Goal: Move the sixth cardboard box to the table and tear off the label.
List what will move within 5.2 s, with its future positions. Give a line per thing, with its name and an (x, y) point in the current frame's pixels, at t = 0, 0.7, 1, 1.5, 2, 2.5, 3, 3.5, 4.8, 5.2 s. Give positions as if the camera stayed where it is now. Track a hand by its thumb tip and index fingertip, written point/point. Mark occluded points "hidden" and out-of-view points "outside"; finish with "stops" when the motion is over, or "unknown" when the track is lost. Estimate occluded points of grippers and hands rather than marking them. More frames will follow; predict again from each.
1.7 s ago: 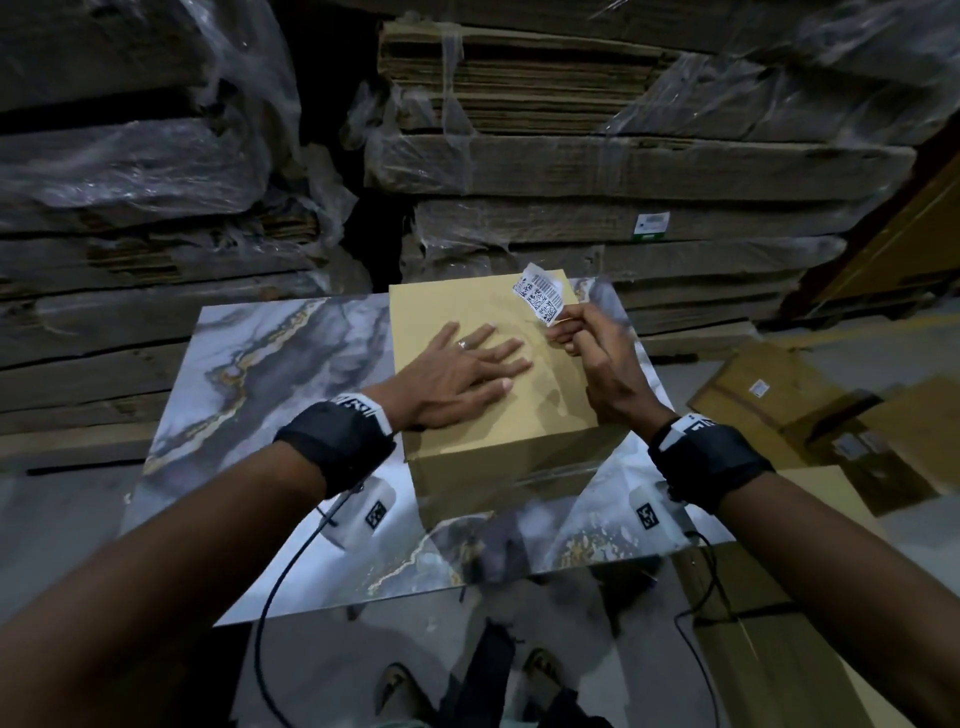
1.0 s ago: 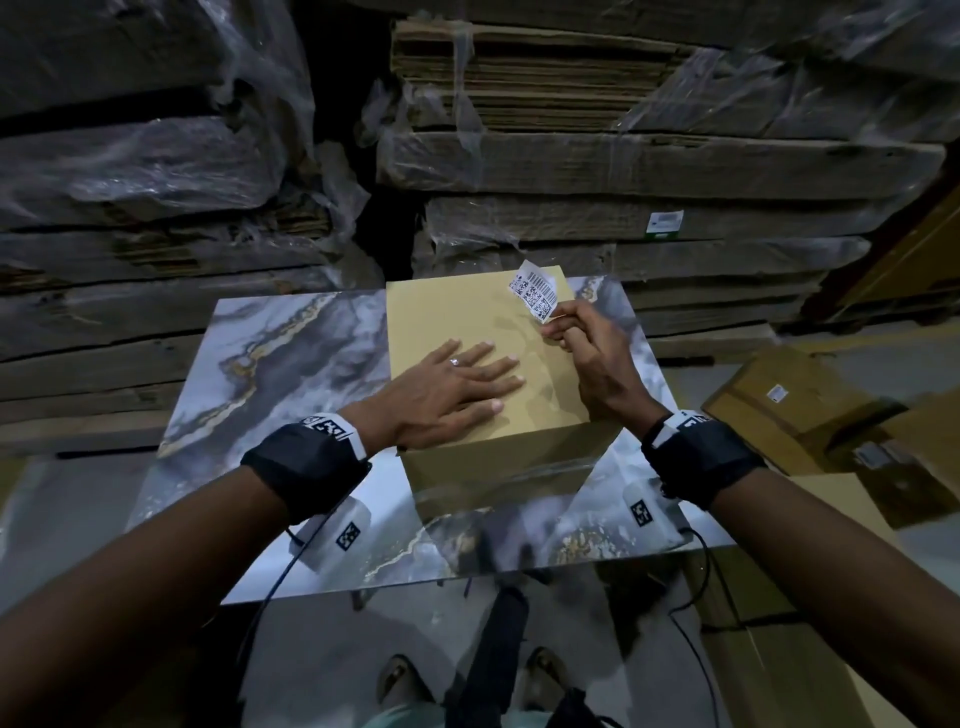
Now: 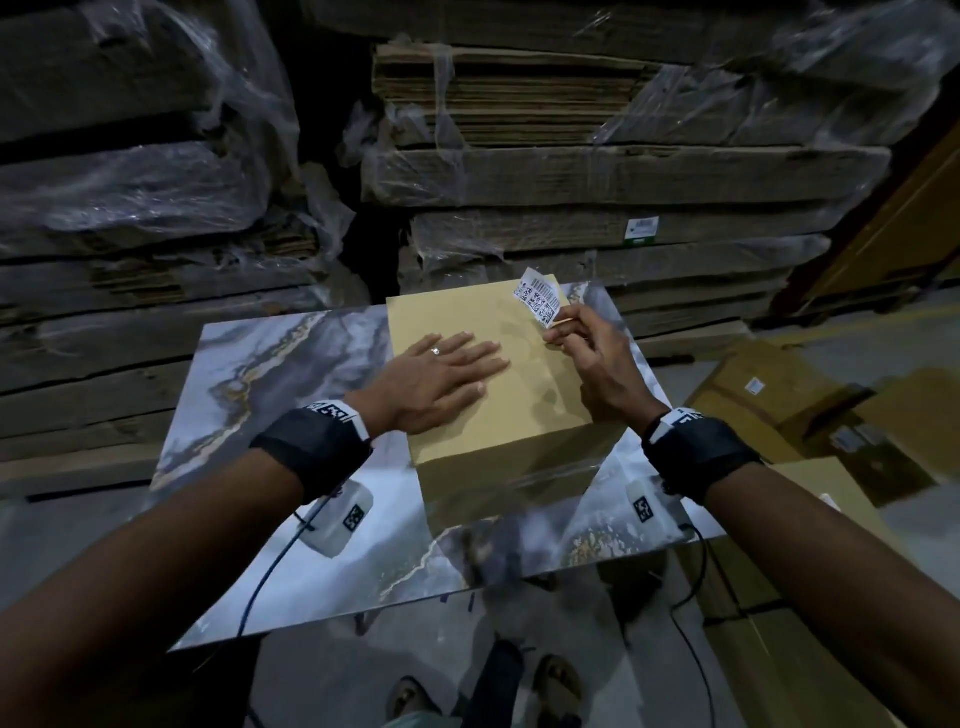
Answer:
tan cardboard box: (499, 399) (499, 399) (499, 399) (496, 398) (456, 416) (289, 509) (33, 691) outside hidden outside
white barcode label: (538, 296) (537, 299) (537, 298) (540, 305) (494, 312) (298, 393) outside outside hidden hidden
left hand: (479, 383)/(505, 355) (461, 392)/(469, 343) (448, 371)/(415, 328) (443, 369)/(415, 338) (393, 416)/(366, 390) (187, 561)/(125, 535) outside outside unknown
right hand: (566, 336)/(555, 325) (561, 341)/(554, 326) (558, 342)/(553, 328) (538, 365)/(554, 328) (494, 392)/(511, 342) (321, 485)/(331, 419) (30, 673)/(44, 574) outside unknown

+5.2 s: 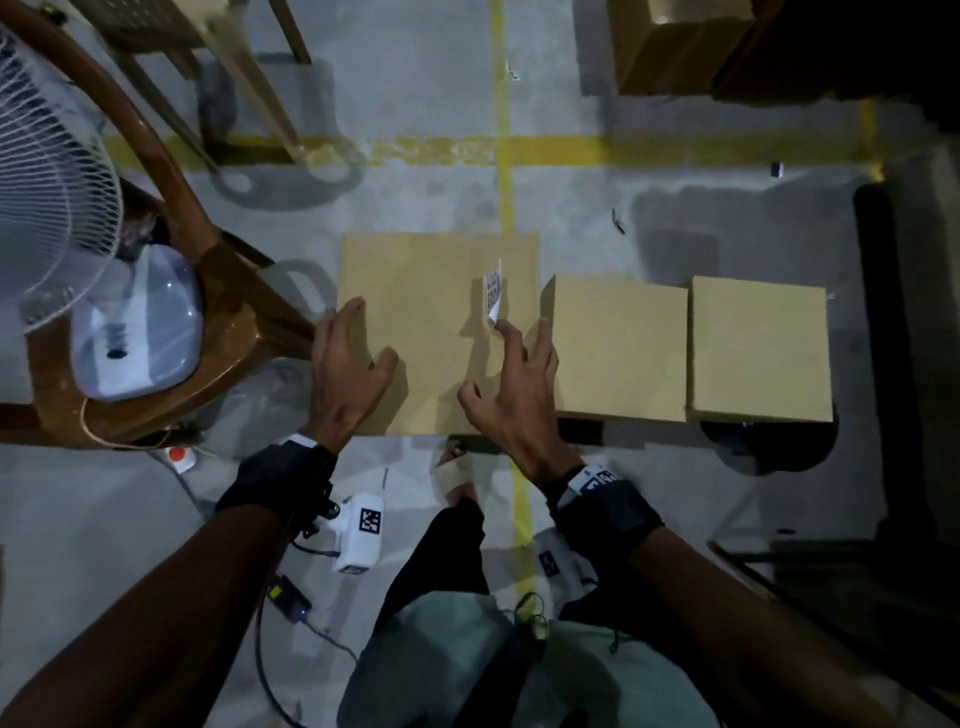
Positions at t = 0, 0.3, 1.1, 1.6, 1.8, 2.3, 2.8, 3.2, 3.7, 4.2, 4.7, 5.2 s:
tan cardboard box: (438, 333) (457, 339) (468, 343) (468, 344) (468, 343) (464, 301) stops
white barcode label: (494, 293) (512, 301) (522, 304) (521, 311) (521, 318) (603, 352) (779, 380) (901, 387) (902, 413) (883, 408) (868, 416) hidden
left hand: (387, 351)/(359, 302) (420, 356)/(397, 309) (433, 366)/(419, 313) (431, 369)/(419, 315) (439, 375)/(430, 323) (541, 368)/(531, 340) (743, 367)/(733, 352) (848, 371)/(845, 357) (894, 374)/(861, 370) (903, 367)/(861, 369) stops
right hand: (467, 385)/(499, 326) (477, 370)/(513, 327) (486, 361)/(518, 330) (487, 370)/(517, 338) (496, 381)/(517, 349) (588, 399)/(596, 381) (779, 412)/(770, 403) (899, 406)/(884, 407) (893, 413)/(879, 418) (880, 410)/(873, 419) (873, 429)/(864, 427) (874, 419)/(867, 415)

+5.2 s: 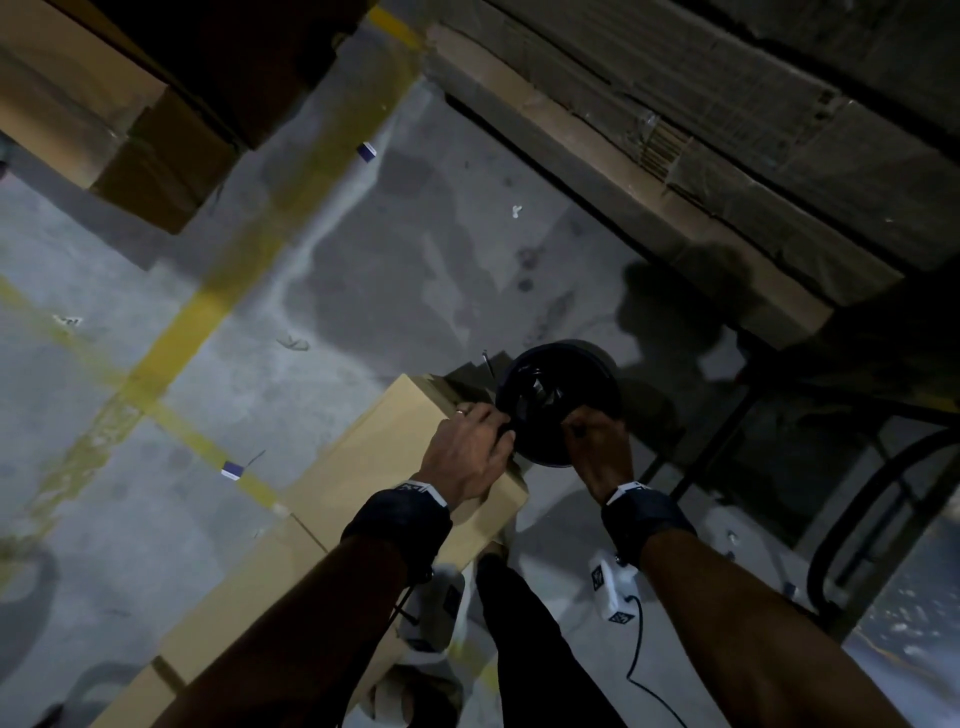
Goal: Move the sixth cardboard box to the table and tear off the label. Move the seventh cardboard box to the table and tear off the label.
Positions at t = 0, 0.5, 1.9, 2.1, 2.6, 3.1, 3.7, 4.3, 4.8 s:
left hand: (512, 432)/(504, 424) (500, 478)/(496, 444) outside outside outside outside outside outside outside
right hand: (571, 430)/(565, 428) (539, 477)/(548, 461) outside outside outside outside outside outside outside

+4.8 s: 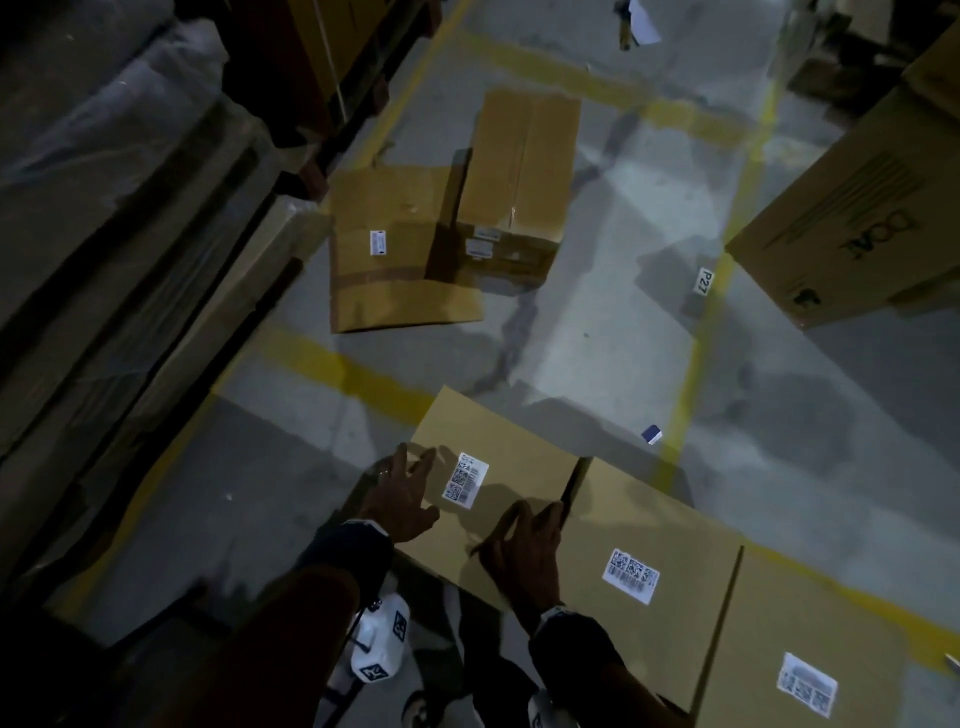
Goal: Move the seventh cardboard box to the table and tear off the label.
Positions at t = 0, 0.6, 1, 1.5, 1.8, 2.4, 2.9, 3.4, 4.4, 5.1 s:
tan cardboard box with barcode sticker: (483, 492) (475, 487) (459, 475) (431, 541) (391, 678) hidden hidden hidden hidden hidden
left hand: (435, 511)/(423, 447) (435, 513)/(420, 447) (415, 511)/(395, 442) (338, 668)/(306, 535) outside unknown
right hand: (487, 555)/(513, 540) (490, 519)/(522, 500) (480, 523)/(519, 482) (482, 626)/(528, 549) outside/(549, 711) unknown

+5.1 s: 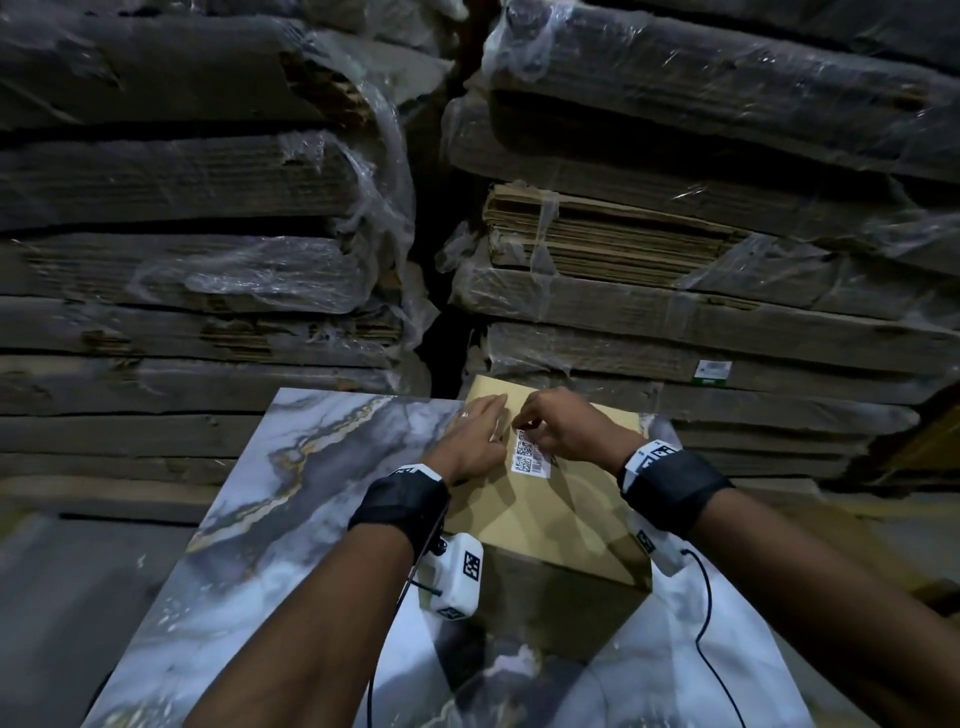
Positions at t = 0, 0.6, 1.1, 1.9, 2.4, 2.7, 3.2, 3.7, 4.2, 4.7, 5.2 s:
right hand: (531, 434)/(517, 429) (529, 443)/(511, 428) (528, 446)/(512, 431) (546, 455)/(526, 444) (533, 464)/(526, 417) (535, 460)/(521, 415) (521, 459)/(519, 418) (520, 463)/(519, 412) (530, 468)/(551, 409) (534, 469)/(551, 405) (528, 468)/(549, 420)

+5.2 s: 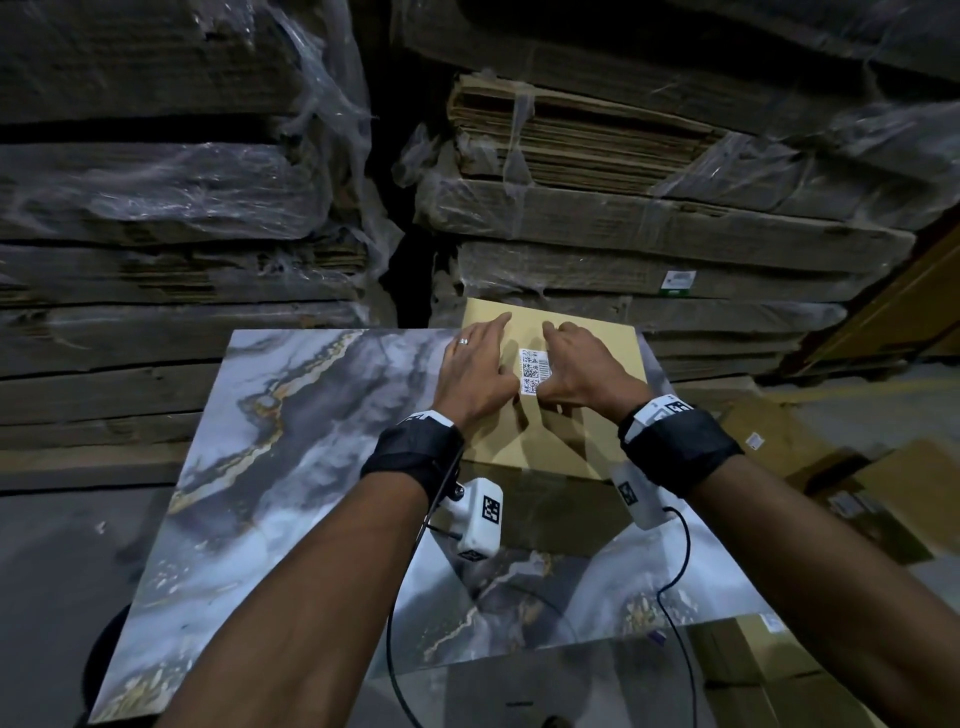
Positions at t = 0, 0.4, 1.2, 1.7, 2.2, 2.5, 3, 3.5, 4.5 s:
right hand: (534, 388)/(549, 339) (541, 389)/(550, 320) (556, 380)/(553, 325) (546, 370)/(554, 346) (554, 372)/(553, 320) (559, 367)/(556, 334) (556, 351)/(554, 325) (558, 342)/(558, 333) (564, 337)/(567, 349)

